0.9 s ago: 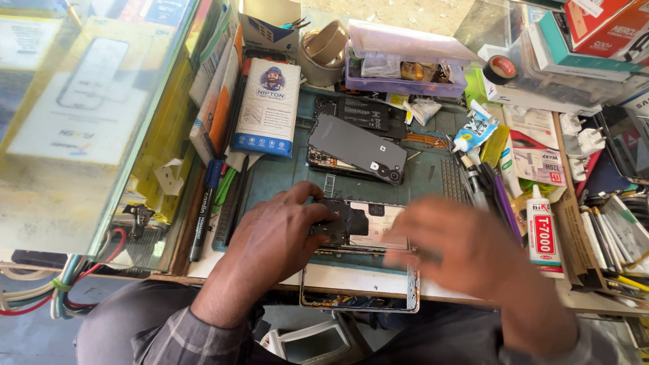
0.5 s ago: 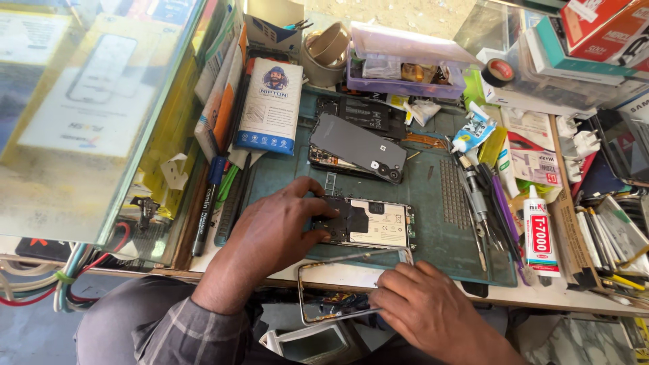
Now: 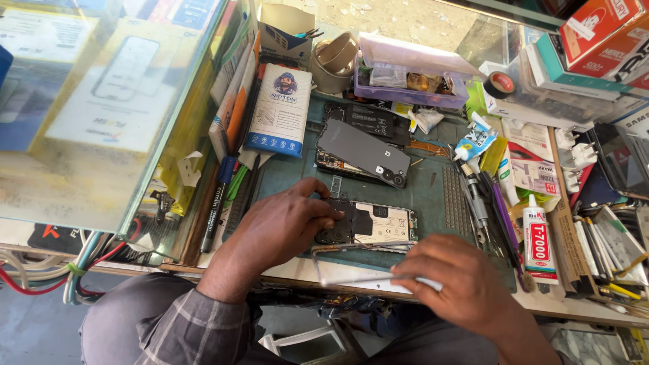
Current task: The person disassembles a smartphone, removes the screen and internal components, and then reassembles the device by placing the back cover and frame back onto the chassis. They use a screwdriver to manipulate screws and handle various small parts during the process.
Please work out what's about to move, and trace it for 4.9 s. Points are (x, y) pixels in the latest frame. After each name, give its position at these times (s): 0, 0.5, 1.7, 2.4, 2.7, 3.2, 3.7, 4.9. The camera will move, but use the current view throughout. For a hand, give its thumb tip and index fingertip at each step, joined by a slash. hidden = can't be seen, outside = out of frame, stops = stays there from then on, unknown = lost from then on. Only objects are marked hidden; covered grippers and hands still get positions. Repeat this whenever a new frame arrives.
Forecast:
silver phone frame: (370, 266) (369, 212) (367, 226) (367, 225) (365, 226) (372, 228) (378, 219) (375, 213)
open phone chassis with white battery: (365, 224) (365, 224) (365, 224) (365, 224) (366, 226) (372, 227) (378, 218) (375, 212)
left hand: (332, 226)/(335, 218) (332, 209)/(334, 194) (322, 254)/(336, 174) (327, 249)/(334, 194) (326, 251)/(335, 188) (337, 209)/(324, 184) (344, 203)/(357, 214) (330, 195)/(344, 214)
right hand: (397, 284)/(403, 273) (390, 218)/(388, 201) (385, 261)/(376, 204) (384, 259)/(375, 196) (385, 260)/(377, 190) (384, 263)/(391, 189) (396, 262)/(399, 189) (393, 245)/(369, 230)

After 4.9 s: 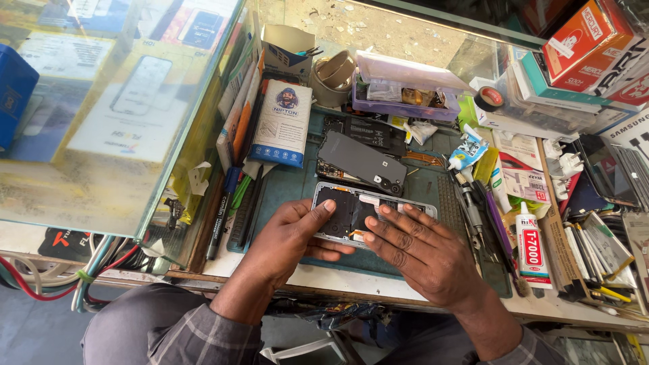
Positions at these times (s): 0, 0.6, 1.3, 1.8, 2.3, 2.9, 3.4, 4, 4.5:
silver phone frame: (373, 219) (381, 232) (377, 234) (371, 231) (376, 263) (383, 325) (374, 340) (372, 339) (367, 320)
open phone chassis with white battery: (373, 219) (381, 232) (376, 234) (370, 231) (375, 264) (382, 325) (373, 340) (371, 341) (366, 320)
left hand: (329, 202)/(343, 220) (337, 207)/(349, 223) (339, 210)/(351, 224) (333, 208)/(345, 222) (341, 227)/(349, 247) (364, 288)/(363, 305) (367, 310)/(359, 325) (373, 321)/(365, 333) (355, 290)/(356, 304)
right hand: (391, 250)/(367, 235) (462, 216)/(431, 204) (436, 251)/(412, 257) (423, 268)/(418, 298) (445, 261)/(422, 280) (399, 291)/(407, 319) (393, 297)/(385, 318) (412, 329)/(393, 338) (397, 323)/(383, 323)

